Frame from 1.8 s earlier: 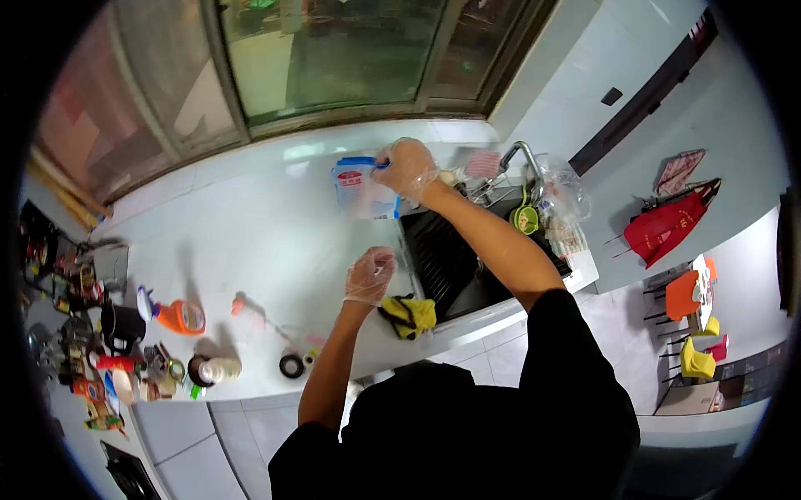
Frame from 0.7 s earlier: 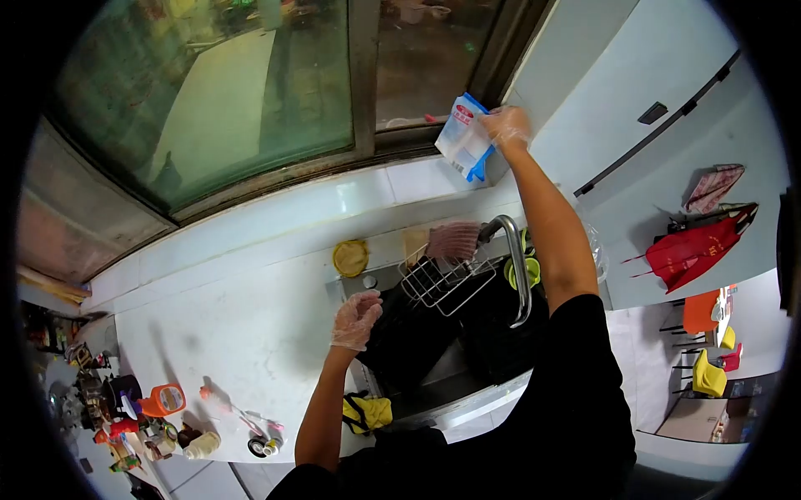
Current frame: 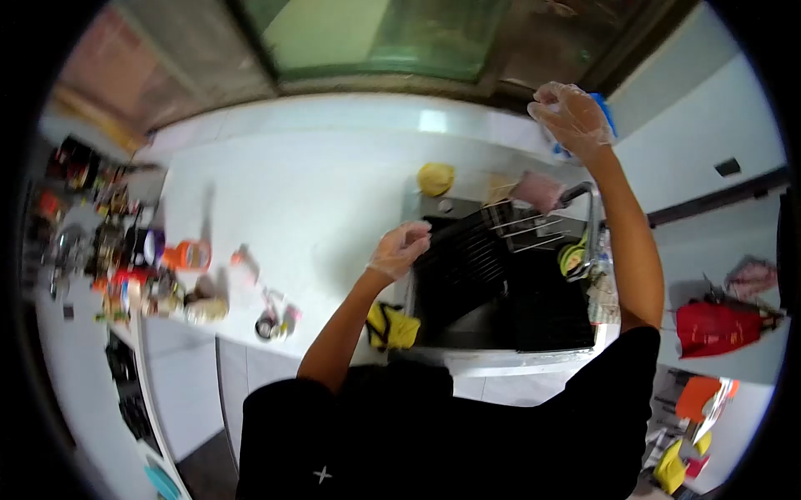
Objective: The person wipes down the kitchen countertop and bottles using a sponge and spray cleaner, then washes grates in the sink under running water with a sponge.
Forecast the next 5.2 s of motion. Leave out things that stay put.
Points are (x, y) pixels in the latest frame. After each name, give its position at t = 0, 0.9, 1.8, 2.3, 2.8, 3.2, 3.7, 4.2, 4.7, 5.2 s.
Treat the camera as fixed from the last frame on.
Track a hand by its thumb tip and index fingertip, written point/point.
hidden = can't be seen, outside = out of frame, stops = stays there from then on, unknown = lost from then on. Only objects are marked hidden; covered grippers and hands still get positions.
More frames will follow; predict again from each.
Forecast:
pink bottle brush: (250, 276) (250, 276) (253, 267) (373, 128) (445, 106) (441, 112) stops
left hand: (425, 240)/(426, 229) (218, 325)/(234, 317) (270, 289)/(269, 287) (357, 166)/(349, 170) (415, 115)/(412, 113) (428, 149)/(425, 134) (343, 207)/(381, 206) (424, 256)/(448, 258) (511, 276)/(518, 276) (521, 276)/(524, 272)
right hand: (536, 105)/(546, 98) (282, 312)/(291, 304) (317, 247)/(322, 245) (460, 124)/(463, 125) (499, 143)/(481, 137) (497, 159)/(483, 153) (454, 228)/(450, 229) (524, 281)/(520, 292) (632, 255)/(628, 252) (668, 248)/(663, 233)

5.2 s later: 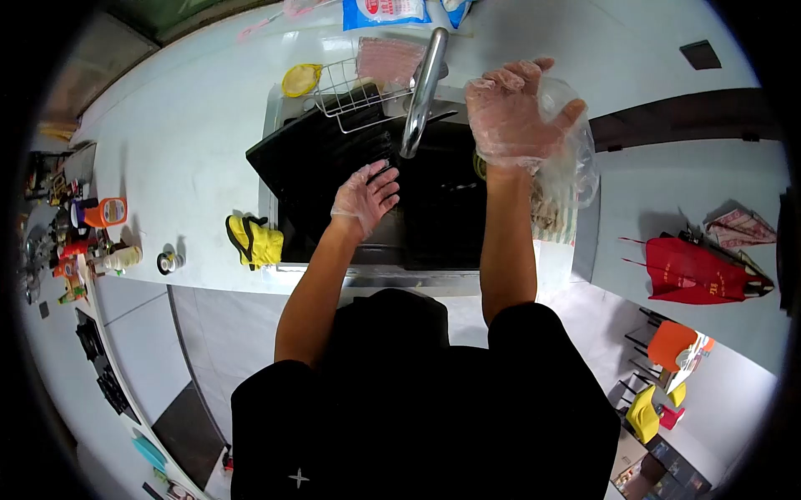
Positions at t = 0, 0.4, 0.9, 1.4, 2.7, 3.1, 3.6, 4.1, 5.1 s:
left hand: (367, 166)/(383, 164) (367, 162)/(383, 161) (364, 158)/(383, 157) (364, 148)/(400, 139) (389, 143)/(378, 139) (372, 135)/(355, 153) (384, 137)/(383, 134) (356, 151)/(361, 167) (413, 224)/(406, 213)
right hand: (585, 106)/(556, 66) (546, 97)/(532, 119) (475, 97)/(471, 110) (405, 154)/(405, 147) (399, 147)/(389, 145) (388, 191)/(389, 172) (383, 206)/(385, 203) (392, 157)/(388, 165) (409, 132)/(351, 128)

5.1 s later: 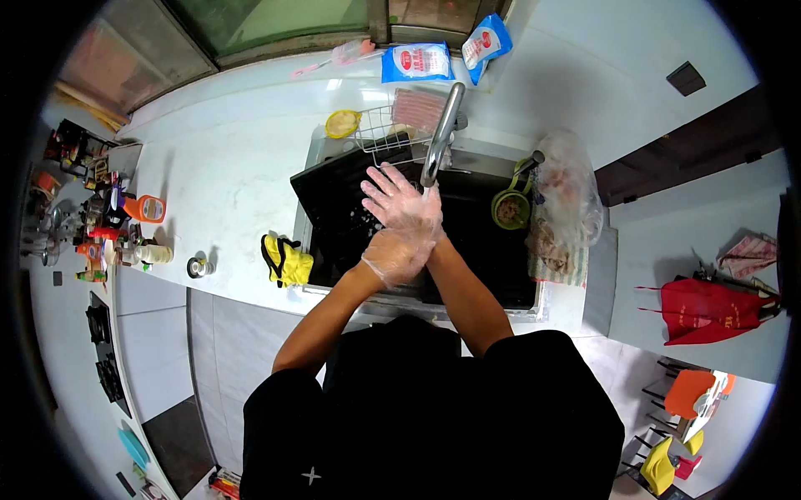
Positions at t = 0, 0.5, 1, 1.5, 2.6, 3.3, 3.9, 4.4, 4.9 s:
left hand: (431, 246)/(426, 237) (332, 204)/(358, 208) (352, 200)/(369, 201) (376, 197)/(378, 205) (395, 180)/(380, 190) (356, 135)/(369, 122) (308, 155)/(342, 114) (330, 157)/(318, 105) (361, 120)/(369, 126)
right hand: (432, 170)/(384, 163) (437, 172)/(414, 171) (435, 181)/(425, 176) (445, 195)/(440, 192) (472, 174)/(479, 184) (473, 160)/(457, 174) (458, 181)/(461, 177) (379, 203)/(380, 181) (369, 217)/(373, 209)

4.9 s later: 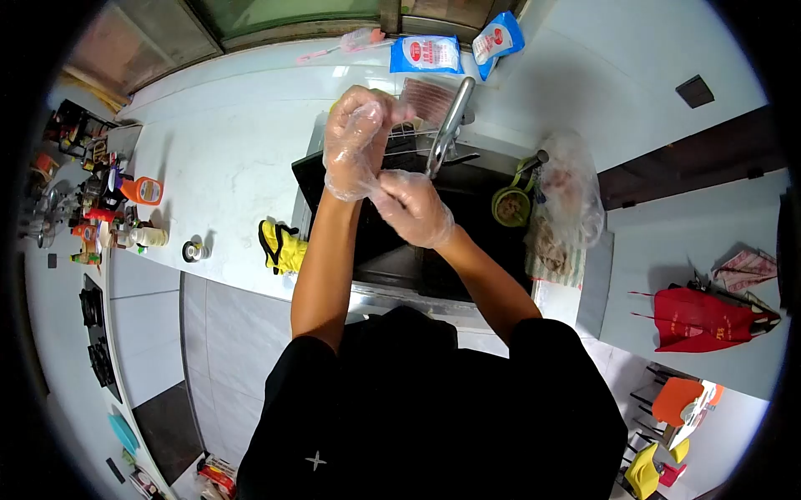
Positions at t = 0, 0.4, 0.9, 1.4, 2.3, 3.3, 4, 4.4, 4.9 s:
round black cap with silver center: (190, 251) (190, 251) (190, 251) (190, 251) (190, 251) (188, 216) (344, 56) (355, 51) (355, 52)
small white bottle: (199, 251) (199, 251) (199, 251) (199, 251) (199, 251) (208, 201) (382, 49) stops
left hand: (374, 107)/(382, 114) (414, 214)/(382, 187) (395, 217)/(378, 220) (330, 253)/(320, 257) (188, 267)/(169, 255) (188, 225)/(174, 208) (335, 64)/(329, 46) (352, 64)/(337, 40) (209, 217)/(207, 212)
right hand: (373, 206)/(378, 199) (410, 118)/(372, 98) (393, 107)/(352, 94) (377, 127)/(393, 137) (213, 185)/(220, 188) (198, 212)/(211, 197) (361, 54)/(385, 49) (361, 65)/(391, 55) (219, 169)/(224, 160)

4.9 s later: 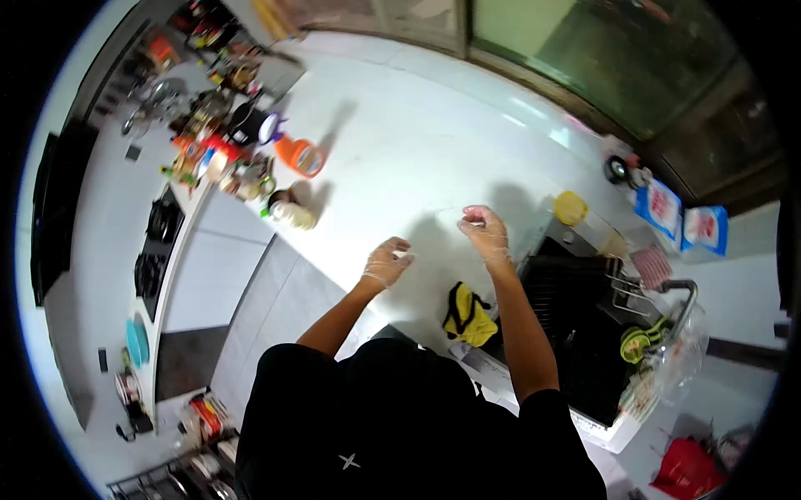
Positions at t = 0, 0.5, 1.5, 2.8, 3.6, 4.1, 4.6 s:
cream baby bottle with clear cap: (294, 215) (294, 215) (319, 215) (609, 132) stops
left hand: (413, 258)/(406, 246) (311, 241)/(292, 232) (332, 224)/(324, 208) (530, 190)/(533, 171) (298, 237)/(299, 229) (306, 233)/(311, 230) (308, 243)/(311, 251)
right hand: (459, 223)/(465, 212) (339, 238)/(345, 228) (330, 235)/(336, 210) (482, 225)/(486, 220) (317, 211)/(324, 204) (320, 210)/(325, 208) (315, 221)/(323, 218)

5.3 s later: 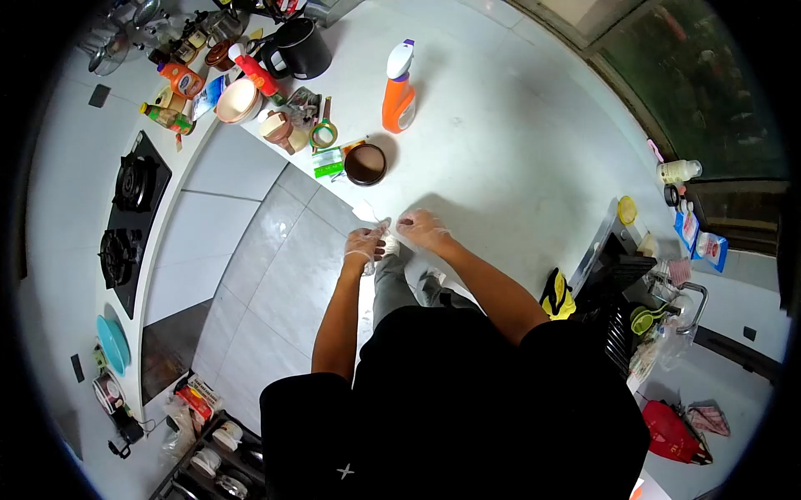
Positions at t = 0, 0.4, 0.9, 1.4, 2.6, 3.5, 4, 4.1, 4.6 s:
dark brown round jar: (365, 164) (365, 164) (365, 164) (365, 164) (365, 165) (549, 156) (667, 148) (665, 150) (664, 143)
small white plastic scraper: (382, 232) (389, 238) (589, 163) (663, 163) hidden hidden hidden hidden hidden
left hand: (386, 226)/(380, 238) (389, 231)/(386, 236) (574, 186)/(567, 187) (656, 171)/(648, 174) (367, 193)/(339, 162) (542, 182)/(539, 129) (663, 168)/(663, 130) (660, 169)/(660, 131) (635, 160)/(631, 128)
right hand: (399, 227)/(402, 223) (408, 224)/(410, 220) (553, 218)/(550, 215) (586, 237)/(582, 234) (382, 195)/(394, 159) (541, 182)/(567, 160) (626, 192)/(630, 189) (614, 198)/(615, 193) (581, 185)/(581, 178)

